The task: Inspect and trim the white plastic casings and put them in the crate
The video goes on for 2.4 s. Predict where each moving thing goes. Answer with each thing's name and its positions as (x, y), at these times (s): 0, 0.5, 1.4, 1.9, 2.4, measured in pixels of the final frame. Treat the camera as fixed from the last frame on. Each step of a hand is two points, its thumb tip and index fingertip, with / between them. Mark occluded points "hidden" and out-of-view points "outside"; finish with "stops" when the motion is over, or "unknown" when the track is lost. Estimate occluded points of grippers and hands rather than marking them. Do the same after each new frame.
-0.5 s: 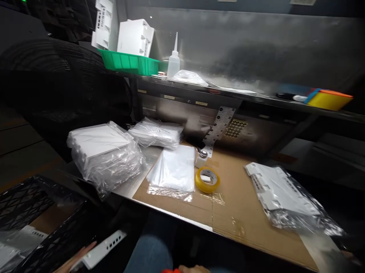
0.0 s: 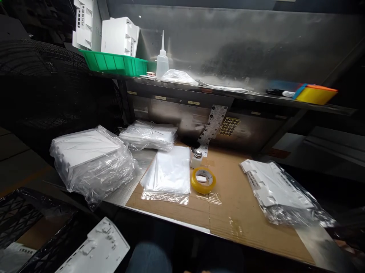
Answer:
white plastic casing: hidden (137, 239) (243, 217) (247, 223) (232, 221)
red air blow gun: hidden (238, 186) (225, 172) (219, 165) (219, 165)

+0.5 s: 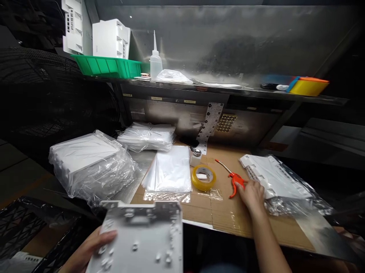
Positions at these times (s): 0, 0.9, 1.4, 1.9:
white plastic casing: (141, 239) (243, 210) (248, 216) (233, 215)
red air blow gun: (238, 181) (225, 168) (218, 162) (218, 162)
left hand: (116, 232)/(119, 225) (163, 195)/(157, 189) (160, 177)/(158, 176) (164, 172)/(162, 168)
right hand: (235, 174)/(243, 179) (279, 223)/(264, 214) (275, 225)/(262, 219) (259, 220)/(241, 211)

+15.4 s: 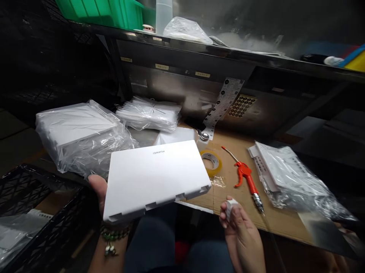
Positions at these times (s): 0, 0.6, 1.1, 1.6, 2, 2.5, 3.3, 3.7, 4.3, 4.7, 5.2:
white plastic casing: (155, 178) (162, 186) (166, 185) (171, 191) (185, 190) (193, 179) (177, 179) (177, 180) (162, 177) (165, 195) (173, 199)
small white wiping pad: (231, 208) (228, 205) (218, 182) (237, 180) (240, 180) (250, 186) (153, 218) (162, 215) (211, 197) (231, 172) (222, 170)
left hand: (92, 175)/(125, 158) (85, 189)/(122, 174) (98, 181)/(141, 165) (151, 194)/(151, 189) (161, 202)/(168, 197) (126, 166)/(158, 153) (162, 181)/(177, 160) (158, 181)/(169, 157) (130, 178)/(136, 152) (129, 191)/(133, 179) (142, 207)/(153, 170)
right hand: (233, 205)/(227, 200) (227, 204)/(225, 199) (220, 180)/(215, 180) (239, 181)/(236, 177) (249, 178)/(238, 179) (259, 186)/(244, 179) (159, 220)/(150, 217) (172, 215)/(166, 211) (217, 199)/(214, 194) (235, 176)/(236, 169) (230, 175)/(228, 171)

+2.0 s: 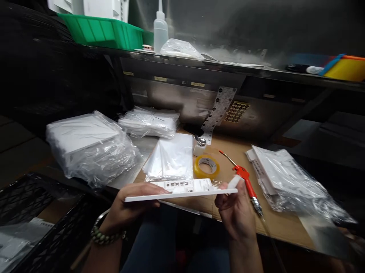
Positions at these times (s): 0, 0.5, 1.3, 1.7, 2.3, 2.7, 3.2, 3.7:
white plastic casing: (181, 192) (189, 182) (173, 182) (174, 183) (160, 181) (163, 198) (171, 202) (186, 212)
small white wiping pad: (234, 183) (244, 188) (151, 220) (160, 217) (208, 200) (226, 175) (218, 173) (188, 168)
left hand: (158, 203)/(164, 198) (127, 171)/(157, 158) (160, 183)/(174, 165) (156, 184)/(167, 161) (130, 181)/(137, 158) (130, 194)/(133, 183) (141, 210)/(153, 175) (179, 221)/(178, 176)
right hand: (240, 180)/(232, 181) (250, 187)/(237, 180) (156, 221)/(148, 216) (169, 216)/(163, 211) (213, 202)/(209, 196) (228, 178)/(228, 171) (224, 177)/(223, 174) (195, 174)/(191, 169)

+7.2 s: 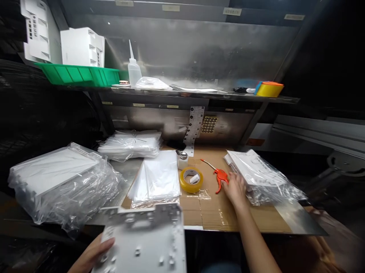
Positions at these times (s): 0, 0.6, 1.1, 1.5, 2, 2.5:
white plastic casing: hidden (224, 208) (229, 207) (230, 209) (209, 216) (186, 224)
right hand: (218, 174)/(223, 174) (253, 211)/(241, 205) (259, 213)/(248, 208) (253, 215)/(244, 214) unknown

